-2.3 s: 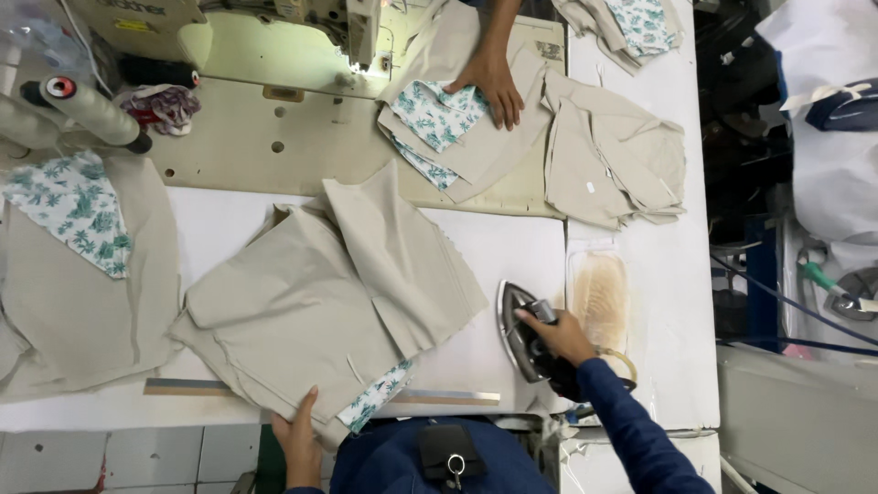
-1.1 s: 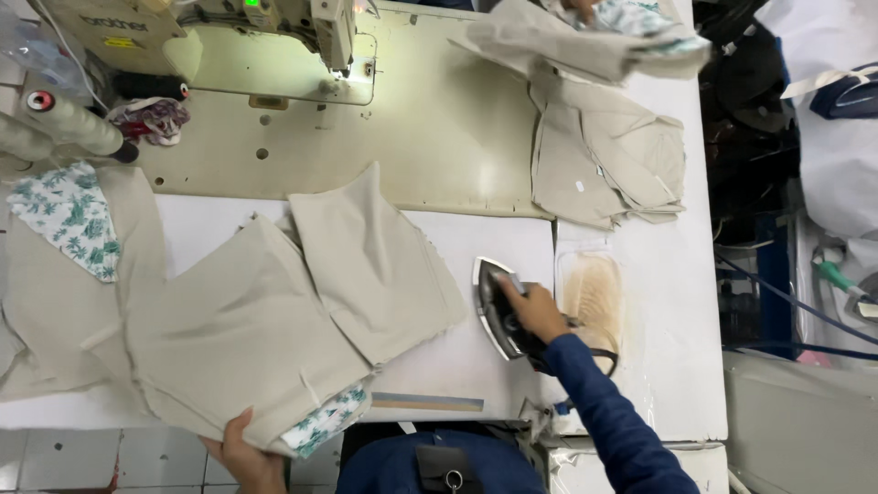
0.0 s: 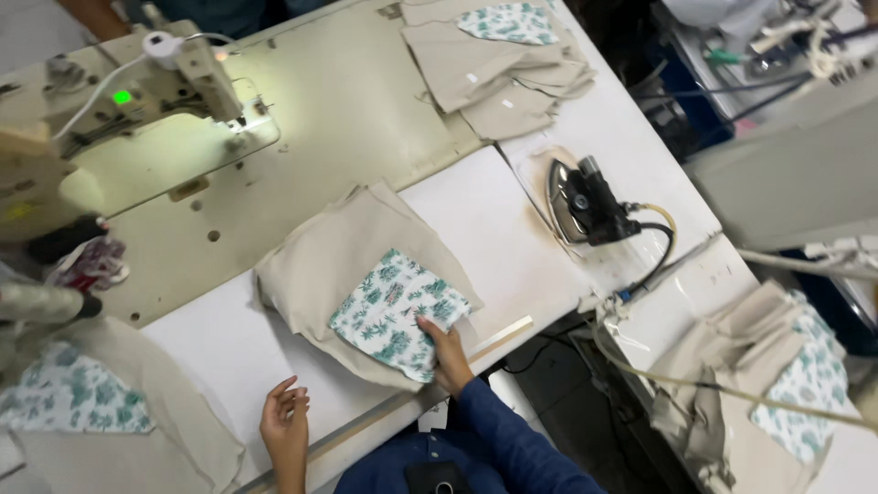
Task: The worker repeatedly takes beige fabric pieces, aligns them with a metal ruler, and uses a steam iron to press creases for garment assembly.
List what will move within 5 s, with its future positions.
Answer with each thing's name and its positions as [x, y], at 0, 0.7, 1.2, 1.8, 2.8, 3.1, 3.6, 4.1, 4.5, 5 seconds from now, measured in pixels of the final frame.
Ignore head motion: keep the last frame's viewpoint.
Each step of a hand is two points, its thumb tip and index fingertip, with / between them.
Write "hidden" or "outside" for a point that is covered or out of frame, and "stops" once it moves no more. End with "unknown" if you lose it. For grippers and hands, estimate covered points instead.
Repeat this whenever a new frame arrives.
long metal ruler: [377, 409] [377, 409] [377, 409] [377, 409] [377, 409] [377, 409] [377, 409] [377, 409] [472, 351] [412, 338]
beige shorts piece with floral pockets: [368, 288] [758, 483] [750, 409] hidden hidden hidden hidden hidden hidden hidden
beige shorts piece with floral pockets: [110, 412] [110, 412] [110, 412] outside [400, 325] [378, 291] [352, 276] [378, 297] stops
left hand: [304, 395]/[300, 384] [348, 341]/[342, 332] [278, 440]/[268, 435] outside [273, 460]/[275, 444] [193, 398]/[190, 401] [238, 456]/[237, 493] [311, 461]/[303, 457] [455, 385]/[443, 378] [401, 342]/[381, 339]
right hand: [427, 330]/[430, 319] outside [680, 369]/[704, 372] [237, 444]/[240, 442] [617, 287]/[606, 280] [572, 192]/[556, 188] [537, 240]/[549, 252] [487, 353]/[479, 332] [535, 316]/[528, 307] [541, 299]/[535, 289]

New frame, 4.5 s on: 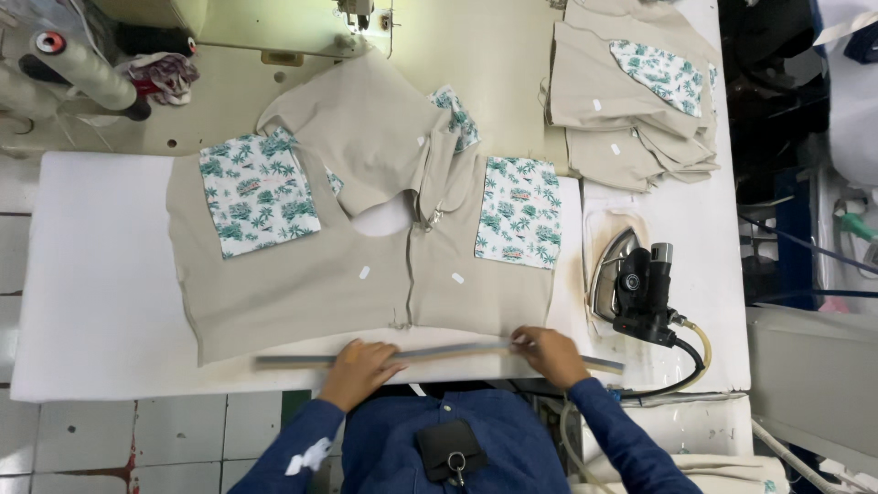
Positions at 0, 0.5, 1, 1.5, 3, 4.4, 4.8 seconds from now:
black and silver steam iron: [631, 285] [631, 285] [631, 285] [637, 281] [484, 352] [441, 342] [418, 334]
long metal ruler: [439, 353] [378, 309] [371, 312] [385, 315] [403, 309] stops
left hand: [405, 373]/[399, 361] [380, 304]/[364, 291] [500, 341]/[504, 336] [512, 333]/[516, 336] [425, 323]/[416, 325] [373, 336]/[368, 321] [359, 334]/[351, 332]
right hand: [517, 357]/[514, 346] [531, 346]/[531, 333] [521, 346]/[534, 336] [602, 298]/[615, 286] [464, 378]/[492, 372] [419, 360]/[443, 355] [395, 361]/[425, 353]

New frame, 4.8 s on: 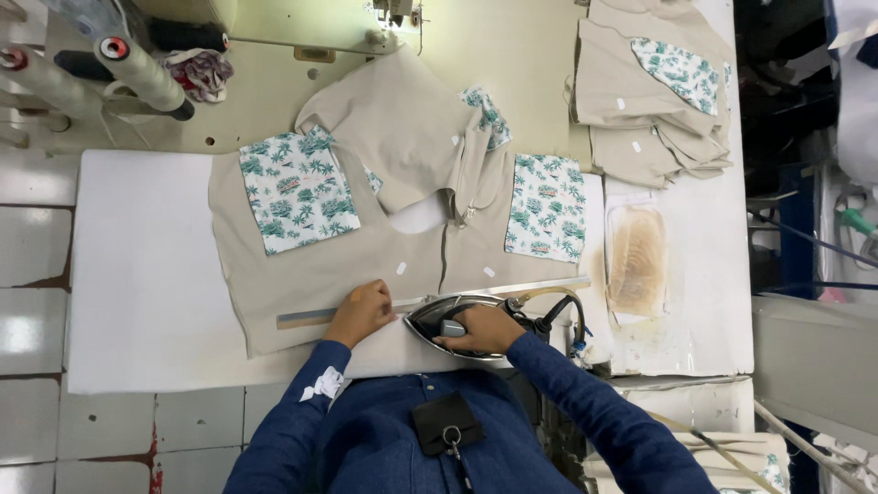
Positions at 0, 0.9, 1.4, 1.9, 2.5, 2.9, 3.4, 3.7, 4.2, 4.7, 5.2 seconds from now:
black and silver steam iron: [461, 325] [434, 327] [411, 332] [360, 341] [314, 343] [273, 350] [238, 350] [407, 333] [627, 327] [644, 263] [644, 263]
long metal ruler: [434, 299] [386, 309] [371, 315] [370, 312] [371, 310] [374, 309] [374, 309] [366, 311] [384, 309] [399, 344] [399, 344]
beige shorts piece with floral pockets: [418, 247] [418, 247] [418, 247] [418, 247] [418, 247] [418, 247] [418, 247] [418, 247] [418, 247] [418, 247] [393, 221]
left hand: [395, 324]/[387, 322] [317, 330]/[315, 328] [330, 337]/[323, 337] [306, 340]/[293, 344] [255, 347]/[253, 351] [138, 416]/[134, 410] [156, 384]/[150, 376] [347, 311]/[350, 302] [394, 316]/[397, 311] [399, 335]/[409, 327] [272, 279]/[254, 271]
right hand: [438, 351]/[463, 342] [409, 352]/[436, 344] [392, 364]/[417, 351] [332, 371]/[362, 356] [283, 381]/[318, 359] [233, 385]/[273, 361] [192, 398]/[241, 376] [364, 340]/[394, 329] [650, 291]/[641, 321] [499, 207]/[506, 188] [317, 246]/[312, 251]

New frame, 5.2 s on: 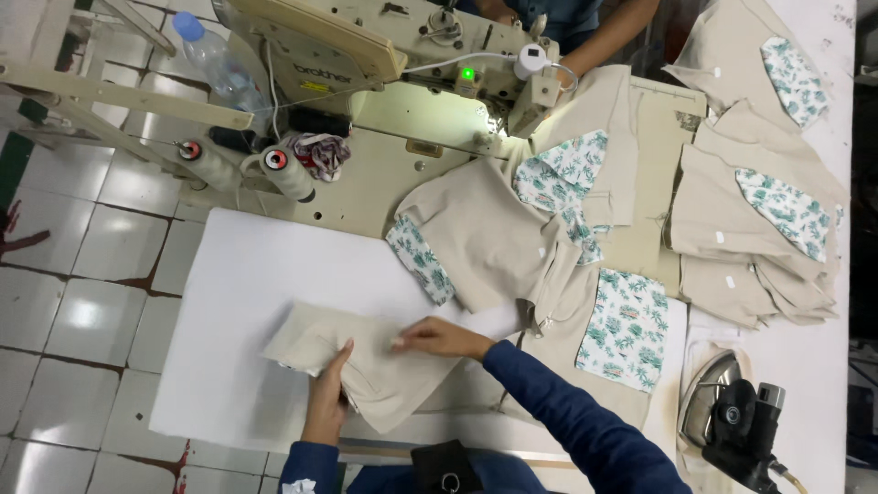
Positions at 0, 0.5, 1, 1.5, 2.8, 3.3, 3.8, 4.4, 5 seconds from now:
long metal ruler: [473, 454] [473, 454] [473, 454] [473, 454] [473, 454] [473, 454] [473, 454] [461, 467] [458, 413]
beige shorts piece with floral pockets: [473, 322] [468, 332] [503, 358] [555, 380] [449, 453] [474, 299] [479, 301] [464, 339] [464, 339]
left hand: [353, 366]/[336, 351] [349, 385]/[339, 372] outside/[461, 460] [577, 333]/[590, 317] [269, 424]/[251, 426] [371, 339]/[329, 326] [312, 340]/[316, 360] [431, 417]/[422, 389] [440, 406]/[425, 391]
right hand: [404, 348]/[397, 349] [425, 310]/[442, 330] [481, 438]/[466, 423] outside/[522, 473] [701, 454]/[717, 463] [585, 359]/[618, 351] [647, 359]/[649, 368] [524, 472]/[534, 440] [520, 427]/[520, 419]

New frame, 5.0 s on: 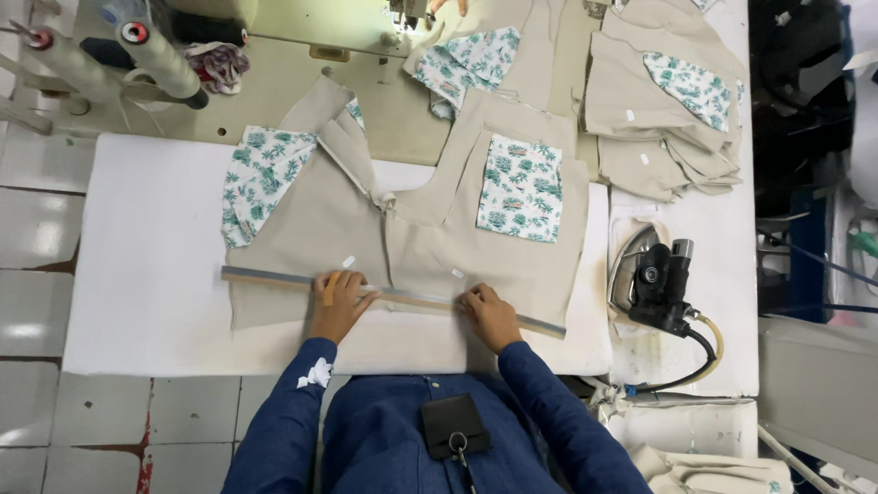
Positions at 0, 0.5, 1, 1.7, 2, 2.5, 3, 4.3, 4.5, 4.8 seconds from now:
black and silver steam iron: [650, 280] [650, 280] [650, 280] [649, 284] [642, 305] [584, 346] [526, 343] [432, 322] stops
long metal ruler: [394, 295] [396, 291] [390, 291] [397, 295] [398, 293] [399, 294] [412, 294] [421, 295] [414, 292] [386, 296]
left hand: [383, 304]/[366, 292] [411, 299]/[395, 286] [523, 328]/[526, 322] [532, 328]/[538, 329] [533, 326]/[537, 328] [509, 327]/[508, 320] [453, 313]/[444, 311] [369, 300]/[366, 292] [361, 305]/[356, 300] [324, 312]/[321, 303]
right hand: [465, 315]/[465, 309] [545, 327]/[552, 318] [539, 341]/[551, 323] [671, 245]/[688, 266] [659, 275]/[650, 299] [571, 355]/[577, 345] [508, 356]/[513, 345] [398, 335]/[420, 331] stops

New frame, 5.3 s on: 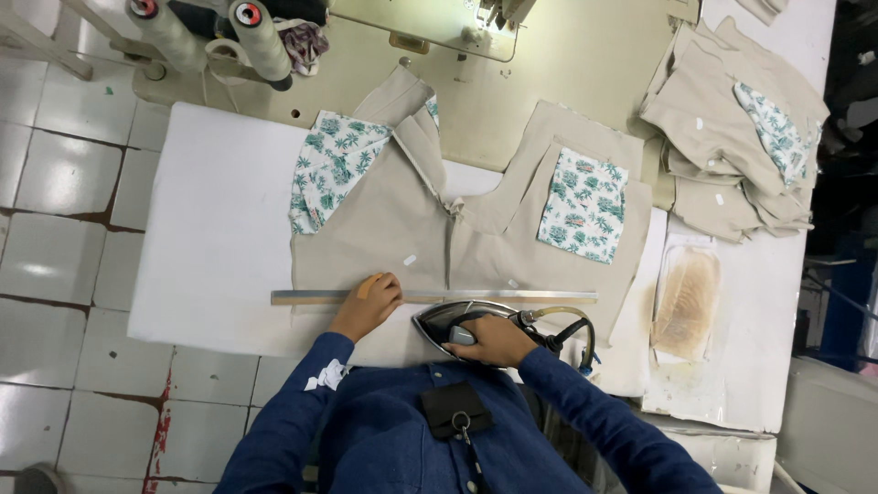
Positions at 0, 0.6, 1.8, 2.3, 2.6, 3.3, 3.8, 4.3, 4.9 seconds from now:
black and silver steam iron: [466, 331] [431, 327] [326, 322] [321, 325] [307, 326] [435, 329] [663, 375] [694, 313] [759, 328]
long metal ruler: [434, 296] [435, 294] [424, 294] [434, 293] [434, 293] [434, 293] [444, 292] [461, 348] [492, 348]
left hand: [406, 309]/[396, 309] [377, 312]/[367, 311] [299, 306]/[294, 308] [218, 369]/[218, 365] [228, 392]/[230, 390] [382, 267]/[384, 261] [452, 296]/[445, 299] [465, 361]/[464, 354] [545, 364]/[536, 384]
right hand: [447, 355]/[463, 346] [402, 345]/[422, 332] [324, 345]/[354, 331] [320, 352]/[335, 326] [305, 347]/[333, 332] [398, 324]/[418, 313] [689, 344]/[670, 368] [734, 283]/[720, 310] [533, 372]/[539, 361]

